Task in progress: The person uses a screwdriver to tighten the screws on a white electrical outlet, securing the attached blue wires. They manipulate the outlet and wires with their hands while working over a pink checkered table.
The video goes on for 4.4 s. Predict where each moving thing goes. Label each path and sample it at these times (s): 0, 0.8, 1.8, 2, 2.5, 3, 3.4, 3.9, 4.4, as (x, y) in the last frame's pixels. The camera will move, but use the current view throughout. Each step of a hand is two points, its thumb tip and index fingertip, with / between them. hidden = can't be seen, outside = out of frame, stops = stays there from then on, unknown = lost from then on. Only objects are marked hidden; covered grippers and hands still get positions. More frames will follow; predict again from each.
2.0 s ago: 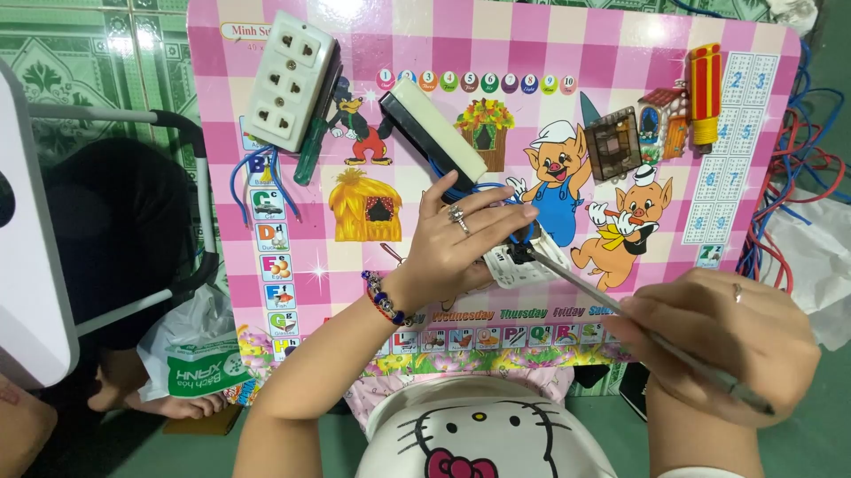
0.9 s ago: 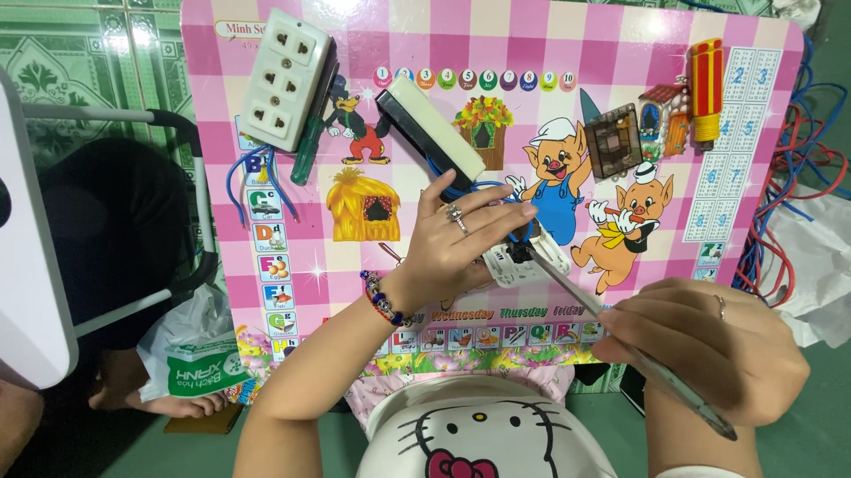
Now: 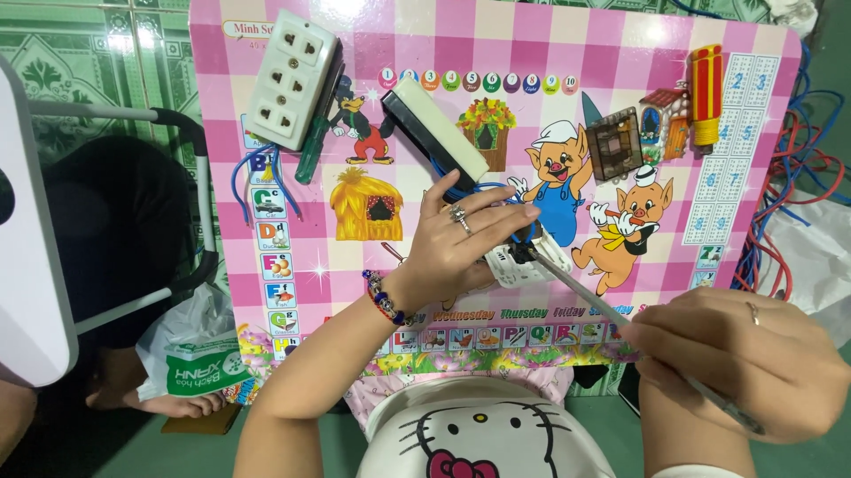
long metal screwdriver: (642, 339) (635, 334) (633, 333) (631, 337) (625, 332) (630, 333) (631, 334) (626, 335) (653, 325)
right hand: (646, 363)/(643, 335) (639, 356)/(618, 331) (634, 340)/(590, 326) (642, 355)/(609, 313) (572, 319)/(614, 316) (590, 331)/(593, 324) (634, 317)/(598, 304) (565, 313)/(596, 304) (593, 312)/(590, 284)

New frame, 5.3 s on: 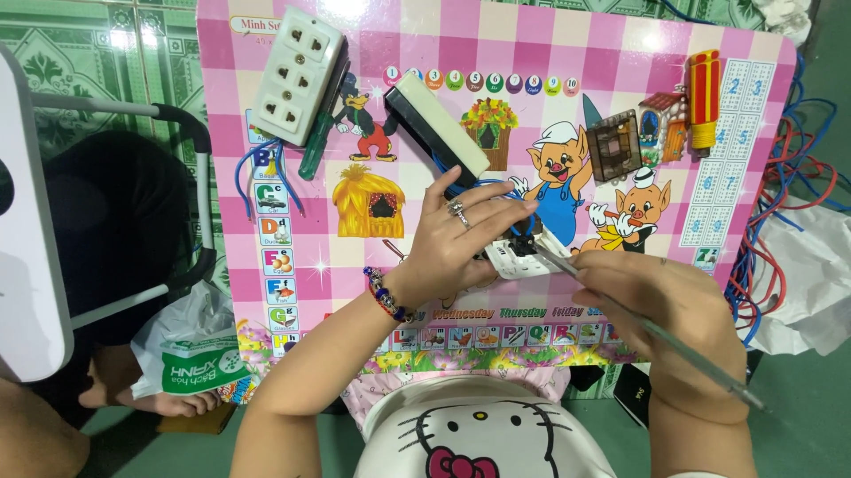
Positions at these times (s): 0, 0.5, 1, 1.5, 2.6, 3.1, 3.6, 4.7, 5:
long metal screwdriver: (672, 344) (635, 345) (726, 279) (584, 141) (522, 234) (524, 217) (520, 224) (708, 329) (638, 336)
left hand: (514, 270)/(528, 208) (519, 262)/(529, 209) (526, 250)/(530, 210) (524, 258)/(525, 203) (530, 256)/(526, 205) (526, 255)/(516, 212) (532, 260)/(524, 208) (527, 266)/(526, 207) (526, 253)/(528, 206)
right hand: (579, 293)/(585, 281) (557, 292)/(587, 290) (720, 279)/(696, 268) (567, 170)/(592, 157) (531, 246)/(520, 244) (527, 248)/(519, 235) (526, 249)/(520, 240) (728, 357)/(692, 333) (584, 316)/(596, 299)

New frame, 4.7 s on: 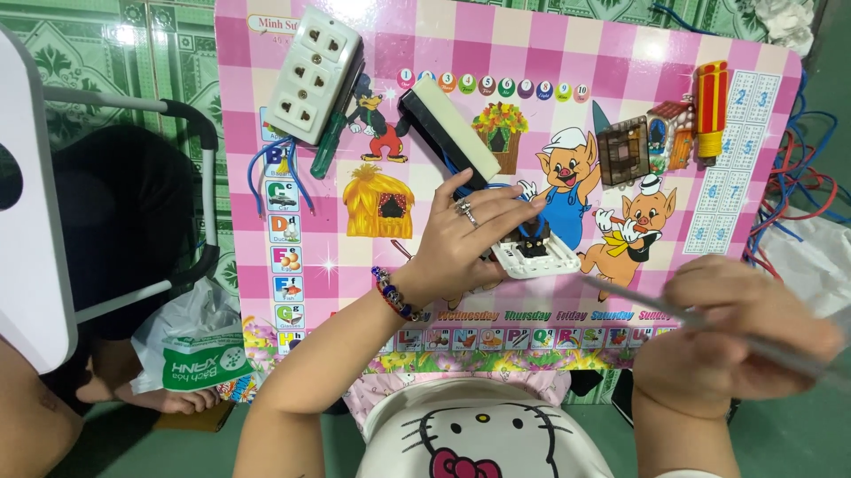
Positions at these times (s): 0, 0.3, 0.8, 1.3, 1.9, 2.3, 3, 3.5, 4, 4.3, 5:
long metal screwdriver: (718, 332) (649, 337) (623, 340) (610, 328) (612, 329) (610, 326) (677, 333) (626, 330) (612, 332) (614, 326) (645, 328)
left hand: (536, 267)/(537, 209) (535, 255)/(539, 208) (533, 255)/(538, 209) (542, 264)/(537, 208) (539, 263)/(536, 206) (538, 259)/(535, 206) (527, 246)/(534, 209) (526, 245)/(534, 210) (538, 259)/(536, 207) stops
right hand: (740, 359)/(700, 337) (596, 317)/(606, 300) (569, 309)/(587, 297) (557, 296)/(569, 293) (562, 302)/(573, 301) (559, 297)/(568, 296) (622, 306)/(618, 293) (571, 300)/(588, 300) (539, 288)/(563, 308) (534, 276)/(566, 292) (572, 296)/(570, 289)

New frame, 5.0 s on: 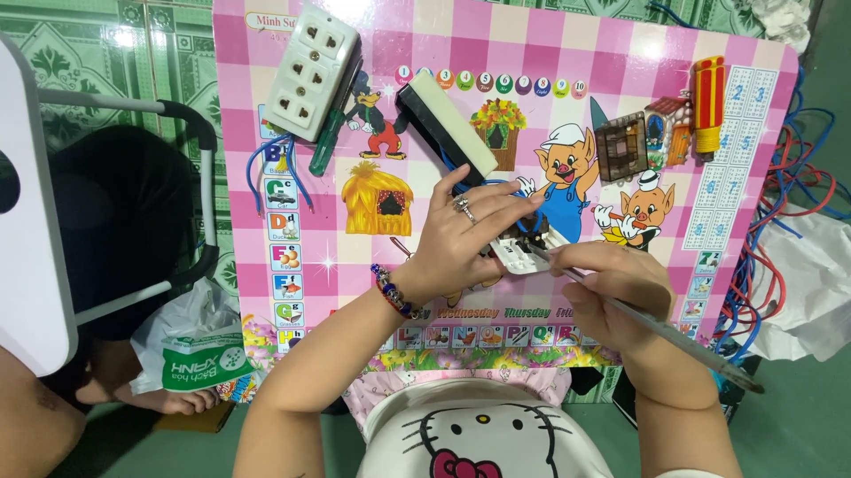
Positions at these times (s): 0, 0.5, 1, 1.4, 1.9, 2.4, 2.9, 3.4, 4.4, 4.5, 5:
long metal screwdriver: (648, 320) (613, 327) (637, 321) (633, 320) (617, 328) (631, 328) (620, 313) (653, 321) (640, 318) (609, 311) (690, 295)
right hand: (574, 290)/(572, 282) (539, 283)/(558, 294) (554, 289)/(565, 279) (561, 289)/(569, 286) (543, 286)/(563, 292) (554, 299)/(566, 288) (552, 274)/(549, 266) (591, 294)/(575, 280) (560, 277)/(571, 273) (537, 266)/(552, 265) (605, 276)/(607, 265)

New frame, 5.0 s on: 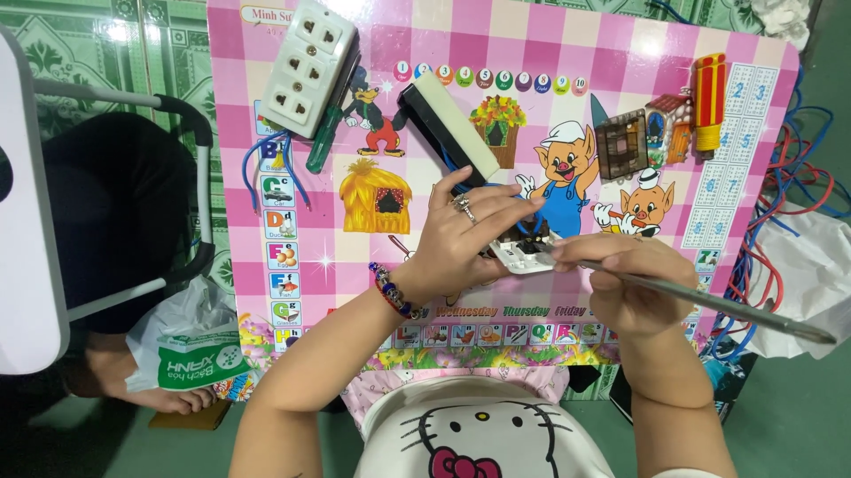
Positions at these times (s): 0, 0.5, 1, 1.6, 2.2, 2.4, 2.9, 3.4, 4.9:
long metal screwdriver: (691, 295) (664, 281) (647, 297) (664, 290) (645, 303) (661, 283) (675, 302) (644, 324) (570, 224)
left hand: (534, 256)/(535, 207) (543, 262)/(535, 206) (542, 260)/(535, 204) (535, 257)/(537, 206) (543, 259)/(539, 205) (543, 258)/(538, 205) (536, 261)/(538, 207) (537, 257)/(537, 206) (544, 281)/(535, 224)
right hand: (606, 275)/(608, 265) (567, 264)/(584, 256) (557, 274)/(575, 264) (586, 265)/(591, 260) (563, 270)/(575, 272) (574, 262)/(570, 256) (599, 274)/(596, 262) (578, 286)/(580, 291) (528, 258)/(541, 237)

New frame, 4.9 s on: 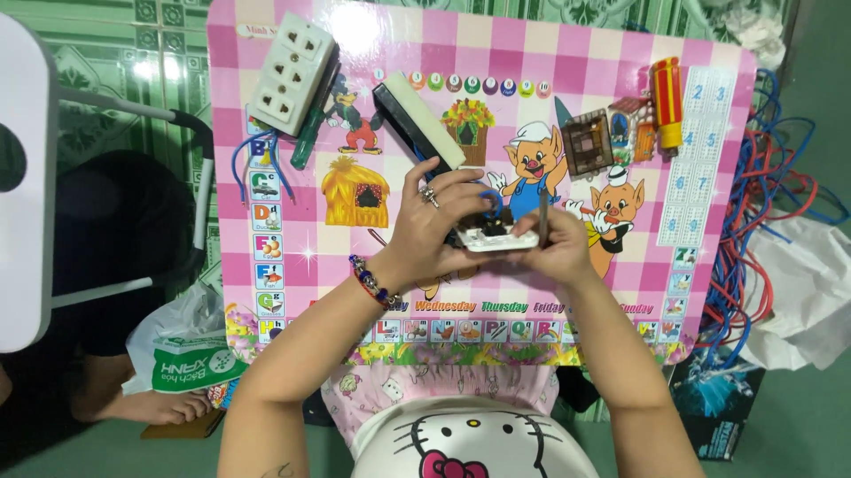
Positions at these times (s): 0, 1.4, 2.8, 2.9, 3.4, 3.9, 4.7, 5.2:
long metal screwdriver: (543, 219) (546, 227) (600, 248) (604, 249) (592, 262) (590, 275) (594, 270) (608, 265)
left hand: (506, 261)/(494, 205) (493, 252)/(487, 235) (478, 223)/(470, 234) (479, 222)/(470, 235) (480, 224)/(470, 234) stops
right hand: (504, 254)/(517, 232) (513, 246)/(517, 239) (533, 235)/(561, 231) (545, 233)/(564, 230) (532, 242)/(556, 238) (534, 262)/(546, 250) (545, 252)/(555, 263) (562, 251)/(571, 243)

